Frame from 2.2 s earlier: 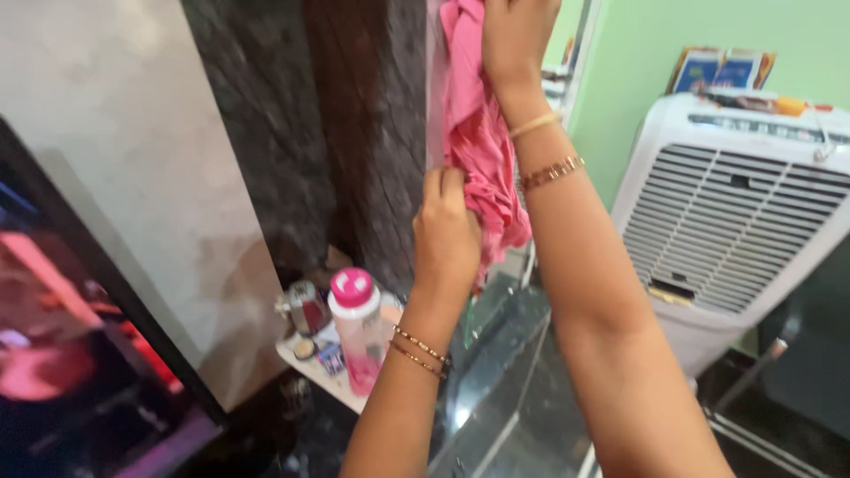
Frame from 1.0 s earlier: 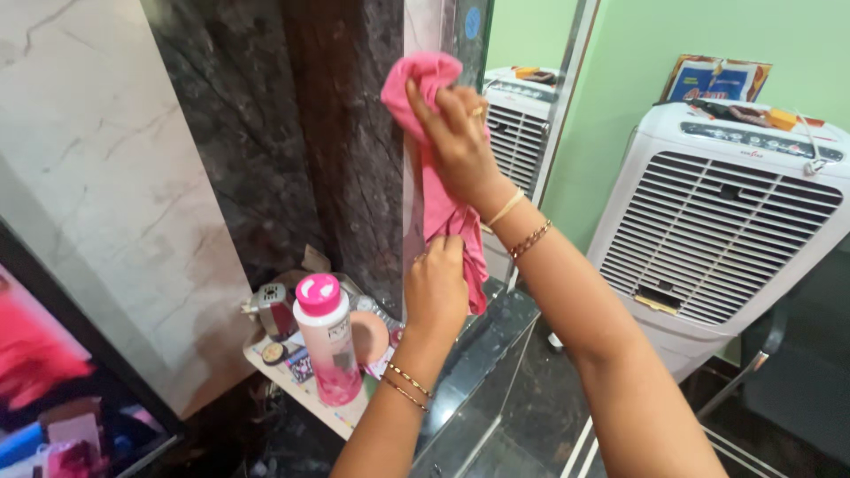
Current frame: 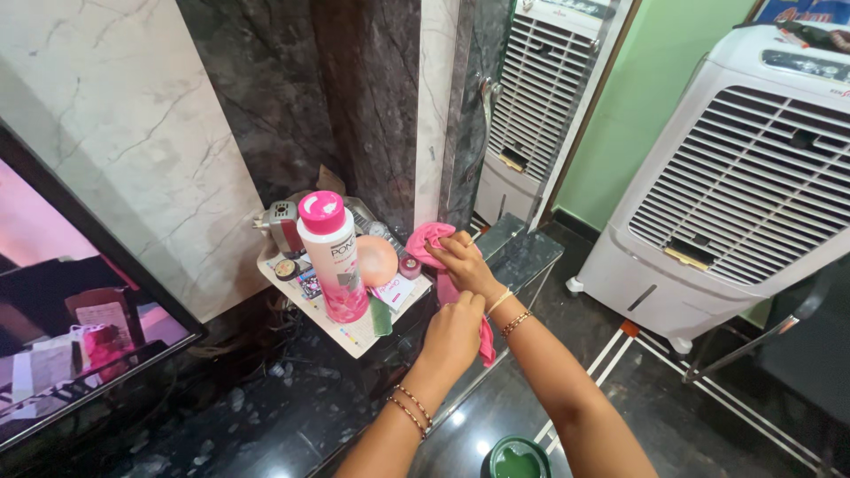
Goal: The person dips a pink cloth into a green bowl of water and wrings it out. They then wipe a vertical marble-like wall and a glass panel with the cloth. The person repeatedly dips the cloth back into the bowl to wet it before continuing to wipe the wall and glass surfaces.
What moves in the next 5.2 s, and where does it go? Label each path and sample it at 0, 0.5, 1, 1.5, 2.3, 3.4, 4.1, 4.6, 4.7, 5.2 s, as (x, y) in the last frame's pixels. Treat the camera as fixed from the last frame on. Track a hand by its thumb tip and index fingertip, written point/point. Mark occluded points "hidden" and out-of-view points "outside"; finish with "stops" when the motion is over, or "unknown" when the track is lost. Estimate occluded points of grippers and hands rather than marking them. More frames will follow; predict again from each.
pink cloth: (444, 270) (445, 282) (469, 322) (474, 362) (461, 439) outside outside outside outside outside
left hand: (472, 317)/(476, 310) (466, 333)/(468, 313) (456, 342)/(455, 334) (444, 361)/(448, 357) (463, 395)/(459, 384) (505, 457)/(499, 440) outside outside outside outside
right hand: (441, 262)/(426, 246) (442, 292)/(439, 277) (434, 328)/(431, 319) (462, 341)/(465, 339) (490, 415)/(488, 395) outside outside outside outside outside

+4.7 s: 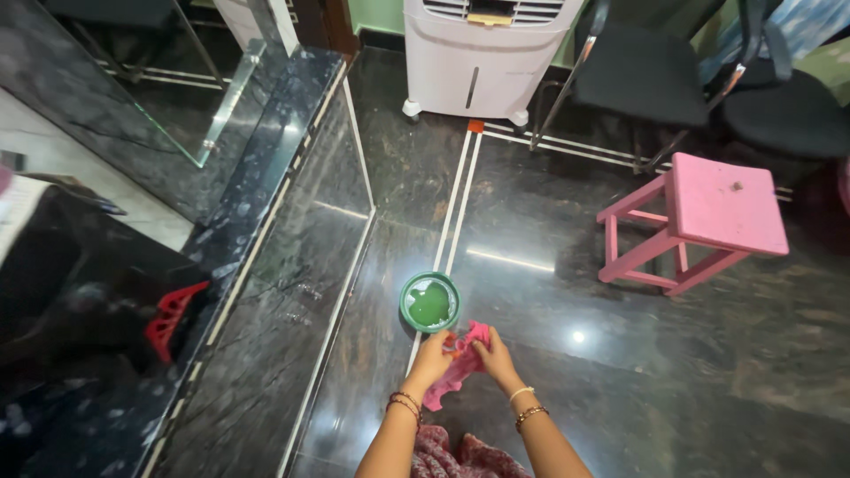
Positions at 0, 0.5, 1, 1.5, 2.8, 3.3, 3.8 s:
pink cloth: (461, 364) (435, 362) (430, 358) (430, 352) (442, 354) (439, 356) (439, 362)
left hand: (454, 353)/(454, 336) (426, 346)/(424, 329) (420, 324)/(418, 310) (423, 316)/(422, 304) (431, 302)/(419, 294) (436, 314)/(421, 297) (441, 316)/(441, 306)
right hand: (470, 335)/(476, 325) (442, 310)/(454, 303) (432, 302)/(439, 289) (428, 304)/(430, 295) (426, 294)/(426, 289) (423, 286)/(426, 292) (423, 284)/(426, 291)

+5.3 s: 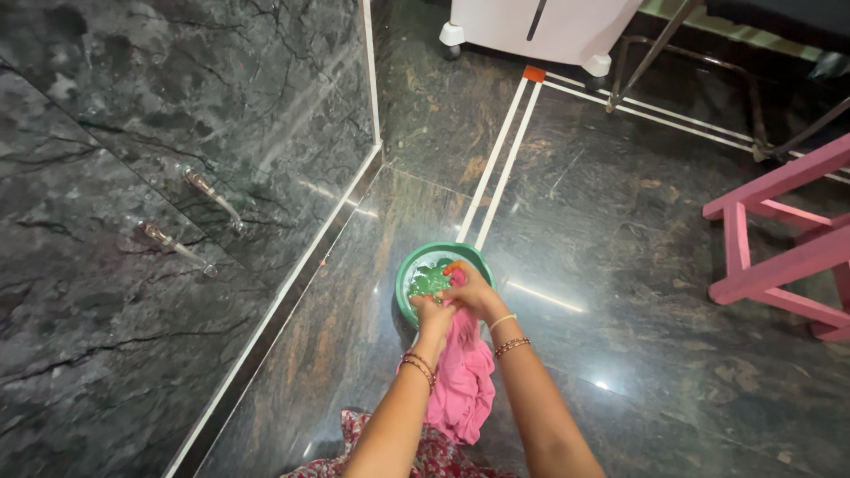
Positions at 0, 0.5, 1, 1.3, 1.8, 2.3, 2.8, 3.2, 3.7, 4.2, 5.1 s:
pink cloth: (462, 376) (465, 378) (460, 385) (461, 387) (458, 380) (437, 379) (435, 383) (441, 384) (444, 386) (436, 380) (423, 383)
green plastic bowl: (442, 285) (442, 285) (442, 285) (442, 285) (442, 285) (442, 285) (442, 285) (442, 289) (474, 289) (520, 296) (520, 334)
left hand: (458, 302)/(432, 291) (474, 312)/(477, 302) (460, 322)/(468, 310) (459, 321)/(466, 314) (451, 295)/(444, 290) (414, 301)/(415, 299) (406, 310)/(405, 306) (411, 309)/(411, 306) (441, 307)/(443, 303) (493, 317)/(492, 311) (403, 300)/(398, 255)
right hand: (442, 290)/(447, 272) (452, 251)/(457, 267) (446, 258)/(452, 269) (449, 259)/(455, 272) (445, 264)/(439, 275) (436, 265)/(438, 265) (472, 294)/(468, 285) (482, 297)/(494, 278) (517, 296)/(524, 283) (564, 312)/(570, 299) (400, 297)/(398, 277)

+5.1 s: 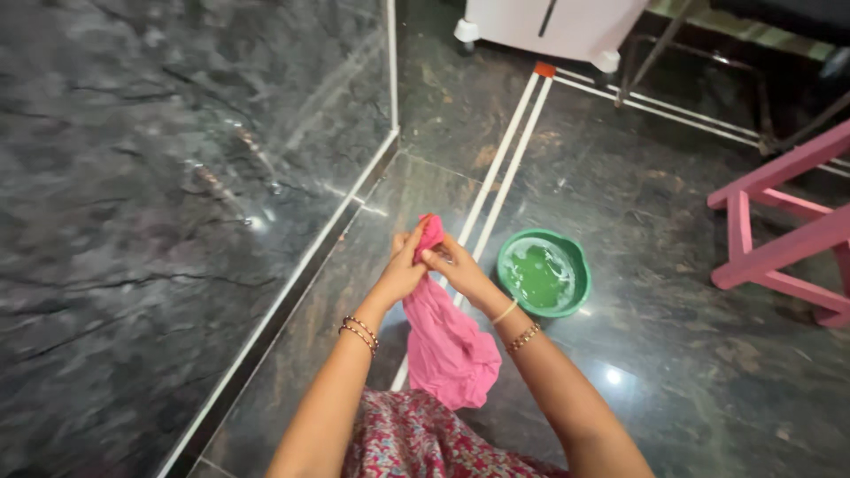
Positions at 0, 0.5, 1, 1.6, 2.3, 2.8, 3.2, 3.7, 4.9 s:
pink cloth: (444, 335) (418, 332) (424, 308) (460, 251) (491, 290) (439, 291) (427, 285) (382, 269) (263, 154)
left hand: (428, 260)/(425, 218) (413, 255)/(398, 246) (452, 227)/(438, 189) (482, 260)/(484, 247) (481, 270)/(489, 258) (441, 262)/(437, 227) (422, 246)/(421, 214) (333, 196)/(321, 181) (191, 233)/(172, 233)
right hand: (427, 254)/(424, 238) (424, 235)/(432, 216) (466, 163)/(477, 135) (491, 178)/(504, 168) (532, 195)/(540, 188) (460, 221)/(457, 217) (431, 231)/(450, 228) (408, 227)/(399, 192) outside

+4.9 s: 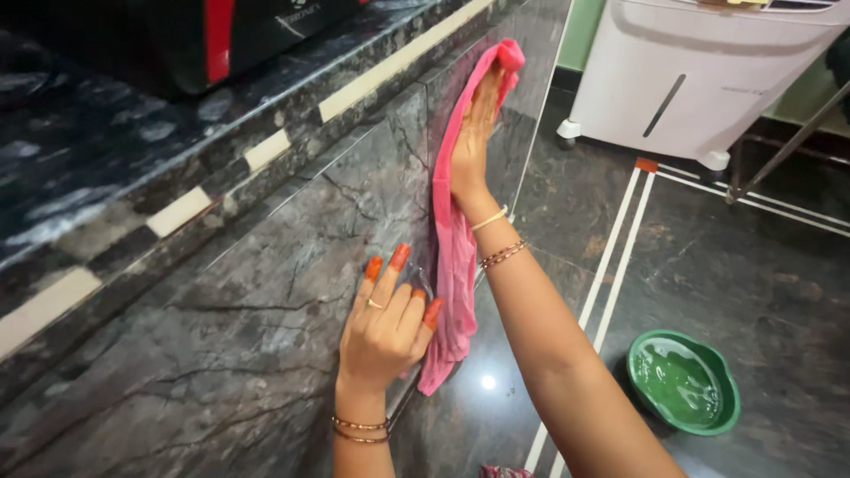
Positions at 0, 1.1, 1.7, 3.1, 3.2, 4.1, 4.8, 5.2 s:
pink cloth: (452, 232) (440, 249) (432, 267) (470, 221) (469, 222) (466, 250) (492, 223) (493, 236)
left hand: (435, 298)/(417, 297) (427, 306)/(414, 314) (411, 320)/(408, 309) (462, 216)/(441, 179) (456, 212)/(431, 177) (470, 253)/(430, 207) (472, 256)/(431, 211) (466, 259)/(427, 216)
right hand: (459, 115)/(485, 75) (436, 122)/(457, 81) (443, 165)/(463, 134) (480, 95)/(498, 67) (469, 116)/(489, 91) (445, 169)/(446, 146) (493, 109)/(502, 81) (489, 131)/(493, 98)

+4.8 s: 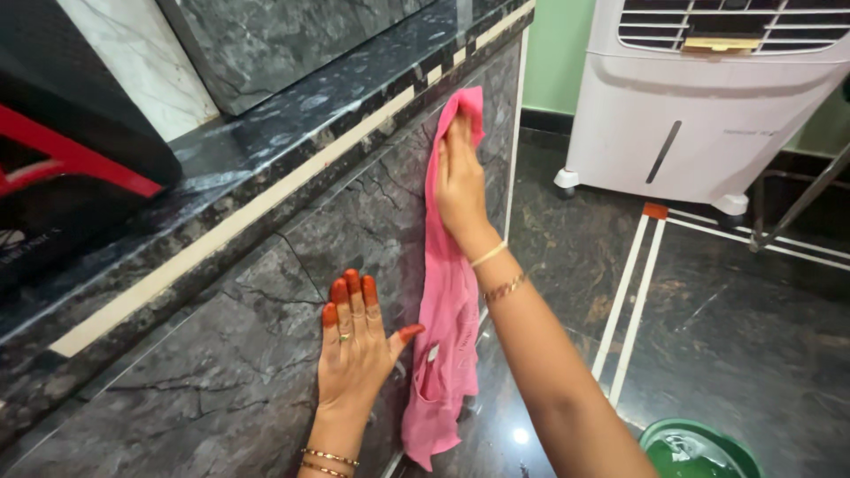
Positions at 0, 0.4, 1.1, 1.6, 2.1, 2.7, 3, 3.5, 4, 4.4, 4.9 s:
pink cloth: (446, 285) (446, 301) (452, 291) (461, 288) (487, 241) (483, 251) (490, 253) (489, 266) (450, 312) (447, 329) (465, 409)
left hand: (418, 327)/(361, 278) (412, 329)/(359, 283) (413, 325)/(366, 279) (404, 320)/(373, 276) (404, 311)/(380, 269) (407, 311)/(381, 268) (405, 309)/(379, 266) (409, 309)/(382, 268) (431, 319)/(384, 263) (436, 327)/(387, 262) (414, 355)/(395, 294)
right hand: (442, 158)/(451, 127) (440, 182)/(438, 148) (435, 191)/(452, 158) (466, 161)/(483, 134) (516, 79)/(533, 56) (498, 123)/(513, 100) (524, 93)/(532, 79) (512, 101)/(527, 82) (409, 274)/(436, 240) (439, 219)/(467, 197) (356, 390)/(363, 349)

